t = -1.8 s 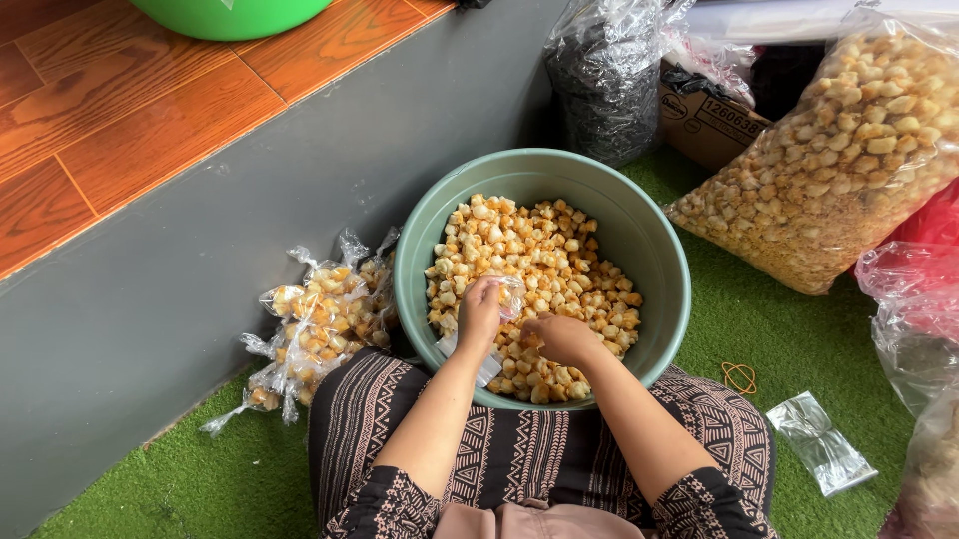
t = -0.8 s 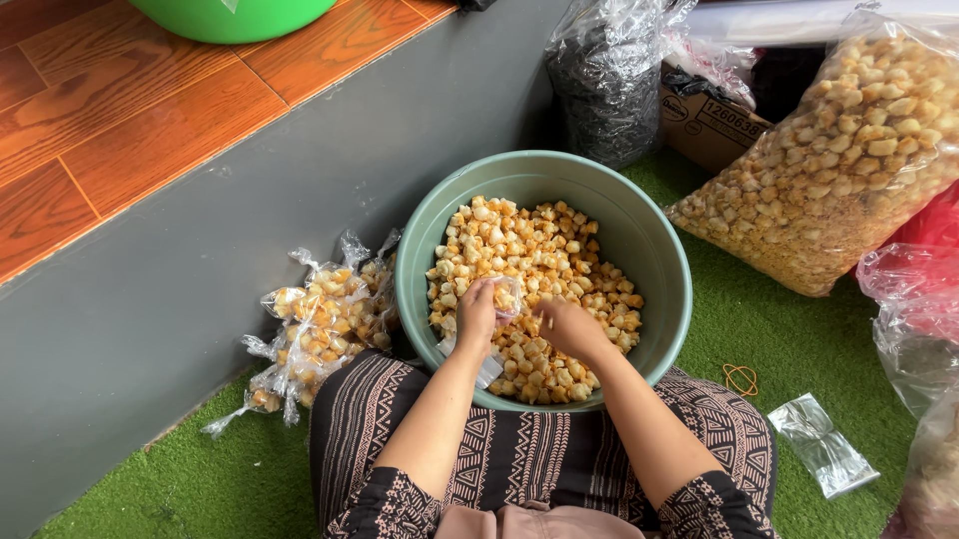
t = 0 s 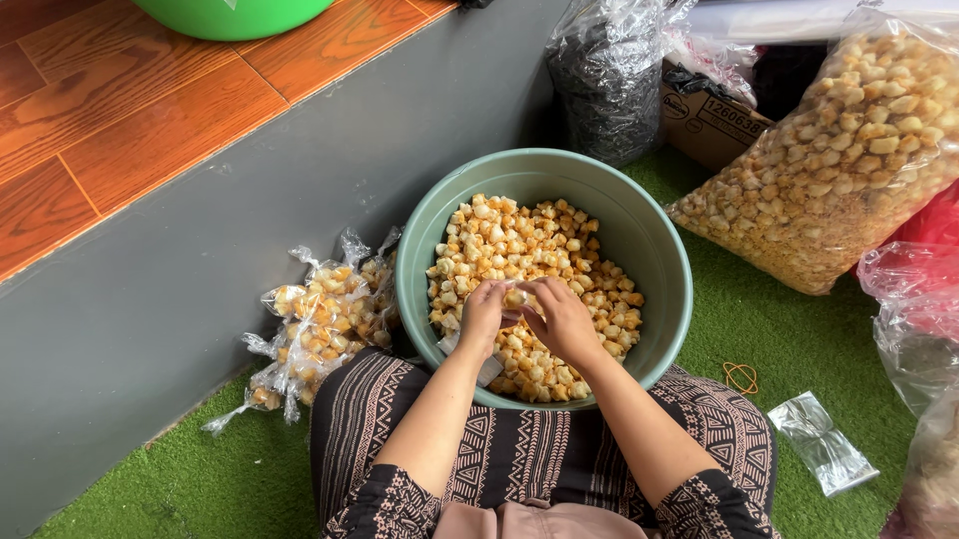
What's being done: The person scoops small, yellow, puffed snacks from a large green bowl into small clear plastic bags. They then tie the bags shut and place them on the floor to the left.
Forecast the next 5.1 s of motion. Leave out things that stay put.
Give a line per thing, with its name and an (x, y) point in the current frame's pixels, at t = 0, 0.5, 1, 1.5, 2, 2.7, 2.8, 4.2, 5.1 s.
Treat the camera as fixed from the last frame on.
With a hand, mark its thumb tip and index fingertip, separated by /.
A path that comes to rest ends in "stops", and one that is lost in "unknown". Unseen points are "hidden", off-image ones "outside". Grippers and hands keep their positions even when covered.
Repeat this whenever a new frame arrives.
small clear plastic snack bag: (512, 299) (513, 296) (519, 302) (521, 303) (527, 309) (551, 301) (554, 298) (487, 274) (533, 306)
left hand: (503, 283)/(515, 285) (508, 286)/(509, 284) (513, 289)/(518, 290) (511, 287)/(520, 289) (528, 294)/(542, 282) (550, 321)/(552, 320) (544, 313)/(548, 312) (484, 269)/(496, 273) (534, 298)/(536, 286)
right hand: (522, 308)/(521, 287) (556, 378)/(559, 366) (551, 336)/(545, 327) (549, 314)/(547, 301) (534, 325)/(536, 305) (576, 268)/(575, 258) (589, 260)/(589, 247) (504, 332)/(501, 322) (535, 287)/(536, 288)

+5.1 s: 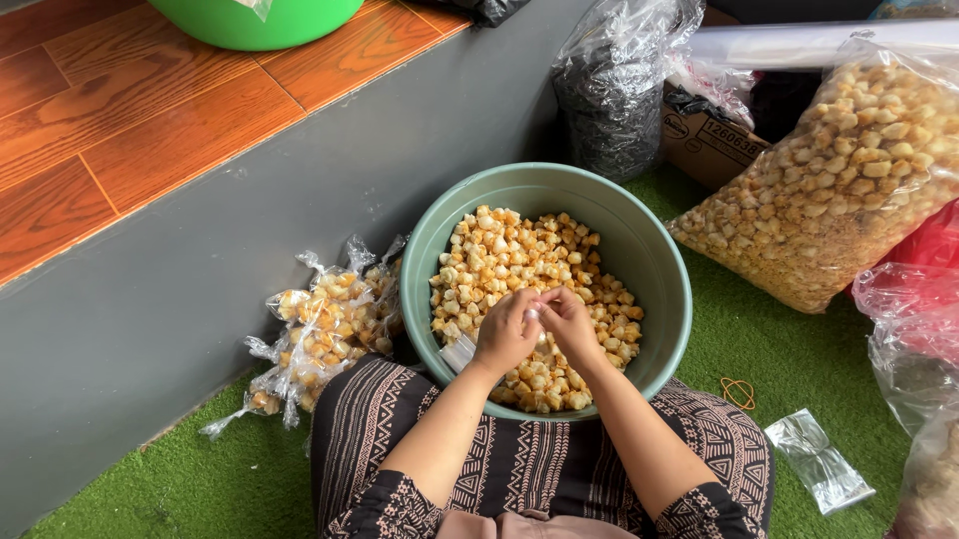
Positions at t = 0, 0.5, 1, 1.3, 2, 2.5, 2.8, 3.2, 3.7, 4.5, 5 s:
small clear plastic snack bag: (532, 319) (525, 314) (529, 309) (528, 312) (522, 312) (453, 285) (390, 231) (380, 276) stops
small clear plastic snack bag: hidden hidden hidden hidden hidden hidden hidden (483, 348) (521, 316) (557, 288) (543, 275)
left hand: (533, 311)/(535, 298) (528, 300)/(525, 273) (542, 304)/(523, 287) (532, 306)/(525, 286) (522, 308)/(518, 315) (442, 268)/(450, 277) (377, 258)/(372, 251) (511, 311)/(501, 283) (492, 333)/(489, 328) (507, 334)/(509, 324) (494, 327)/(474, 291)
right hand: (535, 299)/(535, 300) (527, 307)/(518, 300) (538, 302)/(536, 296) (530, 306)/(536, 279) (520, 323)/(526, 313) (503, 334)/(502, 309) (494, 367)/(485, 346) (498, 349)/(495, 342) (549, 297)/(550, 300) (612, 259)/(602, 262) (617, 258)/(606, 259)

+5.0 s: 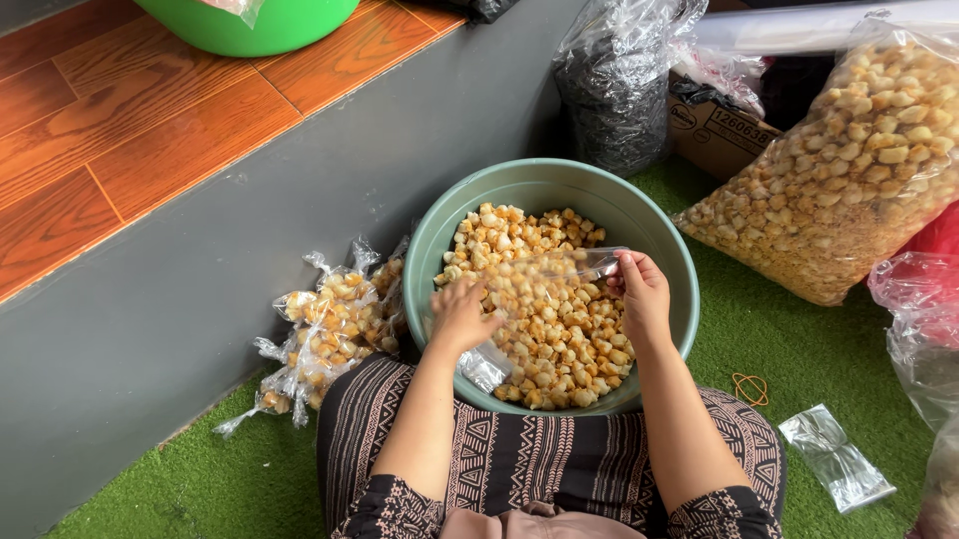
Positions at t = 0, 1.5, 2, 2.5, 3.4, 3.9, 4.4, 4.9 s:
small clear plastic snack bag: (551, 271) (536, 294) (537, 303) (539, 301) (552, 305) (530, 310) stops
left hand: (503, 324)/(483, 288) (546, 316)/(537, 315) (544, 332)/(533, 332) (530, 303)/(513, 316) (546, 320)/(538, 300) (519, 301)/(529, 283) (520, 300)/(535, 292) (510, 301)/(521, 283)
right hand: (626, 252)/(615, 253) (540, 315)/(550, 310) (536, 323)/(540, 321) (554, 306)/(569, 314) (564, 306)/(563, 279) (570, 350)/(569, 332) (539, 359)/(542, 335) (548, 312)/(549, 300)

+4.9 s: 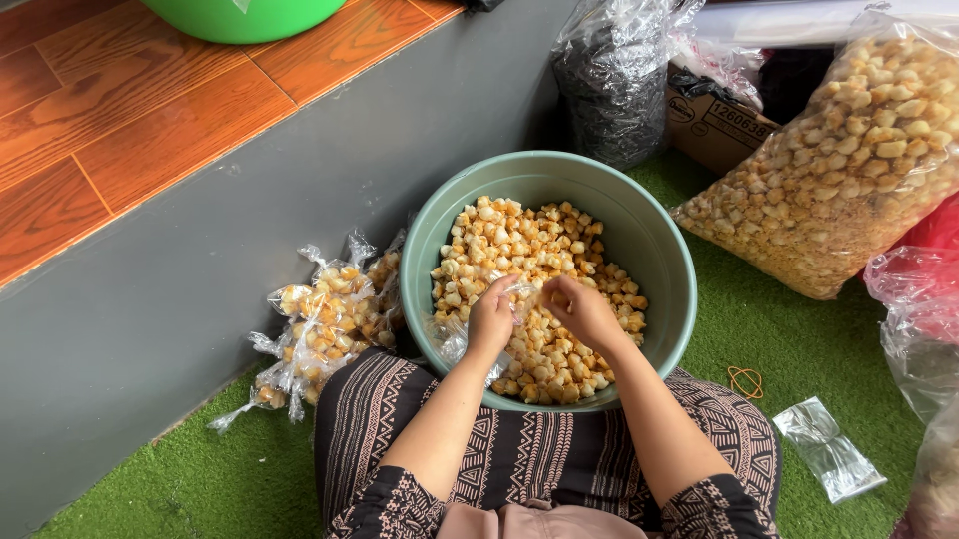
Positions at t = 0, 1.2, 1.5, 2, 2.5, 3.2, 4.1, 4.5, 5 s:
small clear plastic snack bag: (520, 301) (518, 303) (518, 302) (520, 302) (521, 303) (526, 305) (523, 306) (522, 303) (555, 302)
left hand: (507, 295)/(518, 276) (505, 289)/(518, 282) (504, 290)/(517, 282) (508, 290)/(519, 283) (508, 290)/(520, 283) (512, 292)/(525, 285) (511, 291)/(522, 284) (508, 289)/(519, 283) (543, 305)/(541, 276)
right hand: (544, 306)/(546, 294) (616, 321)/(622, 301) (591, 329)/(610, 332) (603, 355)/(584, 340) (588, 362)/(570, 353) (546, 316)/(544, 293) (560, 342)/(559, 331) (541, 333)/(526, 307) (569, 315)/(557, 311)

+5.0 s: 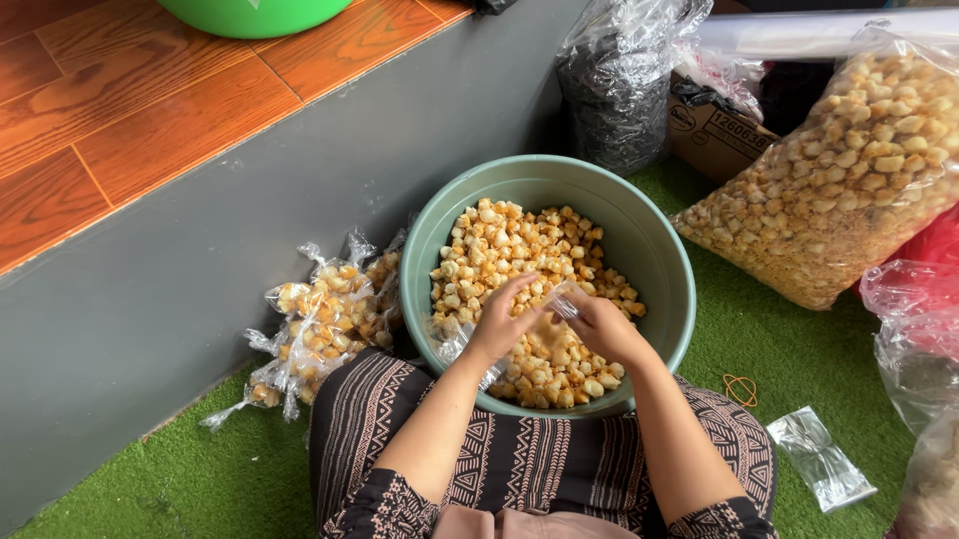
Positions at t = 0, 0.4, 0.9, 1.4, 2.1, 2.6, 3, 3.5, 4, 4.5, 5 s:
small clear plastic snack bag: (551, 305) (562, 323) (560, 317) (554, 311) (495, 274) (528, 309) (536, 311) (535, 305) (536, 305) (536, 309) (473, 288)
left hand: (540, 308)/(538, 279) (553, 352)/(554, 349) (557, 346)/(550, 343) (548, 305)/(568, 324) (492, 287)/(493, 282) (531, 308)/(531, 303) (538, 311)/(535, 286) (534, 303)/(532, 279) (534, 307)/(533, 287) (532, 307)/(528, 310) (461, 264)/(469, 273)
right hand: (565, 319)/(553, 315) (576, 293)/(571, 293) (554, 293)/(547, 297) (556, 298)/(558, 297) (511, 338)/(502, 331) (531, 305)/(534, 311) (535, 295)/(525, 302) (532, 302)/(528, 305) (535, 303)/(543, 277) (533, 321)/(526, 290) (506, 333)/(509, 297)

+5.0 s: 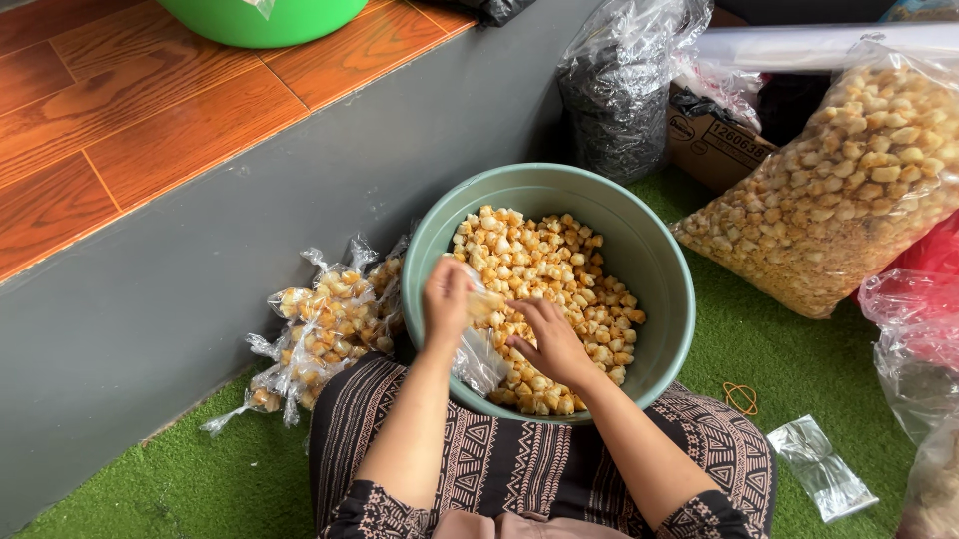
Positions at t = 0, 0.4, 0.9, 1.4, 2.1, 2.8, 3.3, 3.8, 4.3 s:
small clear plastic snack bag: (474, 295) (379, 245) hidden hidden hidden hidden hidden hidden hidden
small clear plastic snack bag: hidden (468, 357) (496, 326) (535, 283) (555, 287) (542, 311) (548, 304) (546, 315) (549, 313)
left hand: (462, 271)/(469, 280) (381, 248)/(371, 235) (520, 334)/(508, 314) (508, 300)/(502, 295) (513, 291)/(521, 284) (547, 325)/(540, 327) (530, 309)/(530, 311) (540, 322)/(533, 309) (541, 323)/(538, 302)
right hand: (506, 340)/(510, 304) (497, 383)/(484, 357) (514, 337)/(502, 318) (572, 286)/(567, 266) (615, 283)/(600, 269) (538, 313)/(540, 321) (540, 315)/(560, 328) (559, 299)/(555, 292) (562, 318)/(562, 286)

